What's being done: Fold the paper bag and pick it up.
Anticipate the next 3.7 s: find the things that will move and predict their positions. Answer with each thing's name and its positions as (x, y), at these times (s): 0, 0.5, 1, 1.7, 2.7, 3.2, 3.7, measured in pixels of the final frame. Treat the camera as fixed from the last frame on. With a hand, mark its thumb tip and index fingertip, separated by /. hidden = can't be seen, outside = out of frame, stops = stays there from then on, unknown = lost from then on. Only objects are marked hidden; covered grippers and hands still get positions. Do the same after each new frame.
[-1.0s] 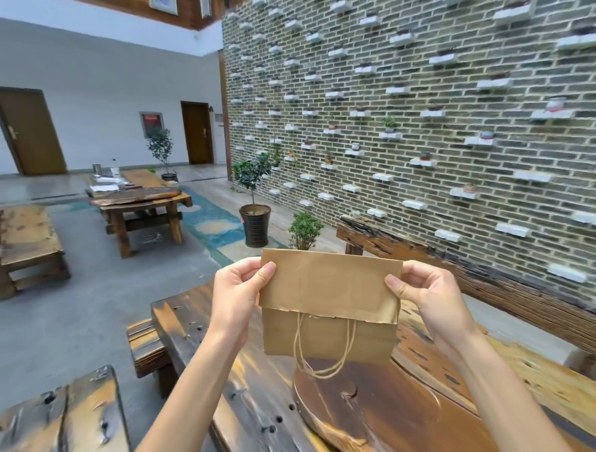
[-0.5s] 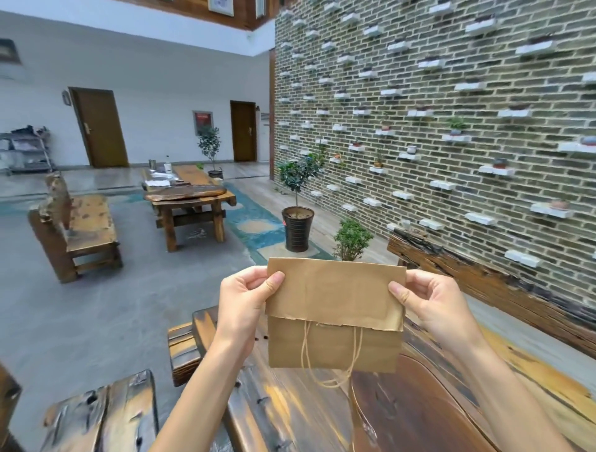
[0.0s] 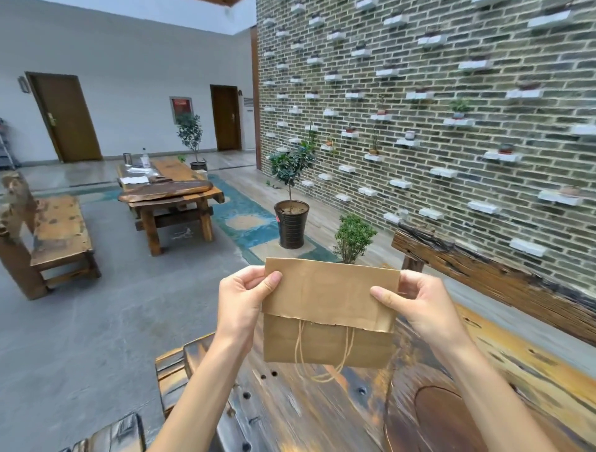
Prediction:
brown paper bag with handles: (330, 313) (310, 266) (309, 276) (317, 325) (311, 343) stops
left hand: (280, 275)/(281, 271) (283, 240)/(284, 237) (295, 256)/(295, 255) (308, 309)/(304, 305) (305, 328)/(308, 326) (307, 334)/(309, 331) (302, 330)/(305, 328)
right hand: (374, 292)/(373, 280) (344, 257)/(348, 262) (337, 279)/(339, 281) (340, 335)/(340, 333) (327, 354)/(333, 353) (318, 344)/(321, 345) (327, 355)/(330, 353)

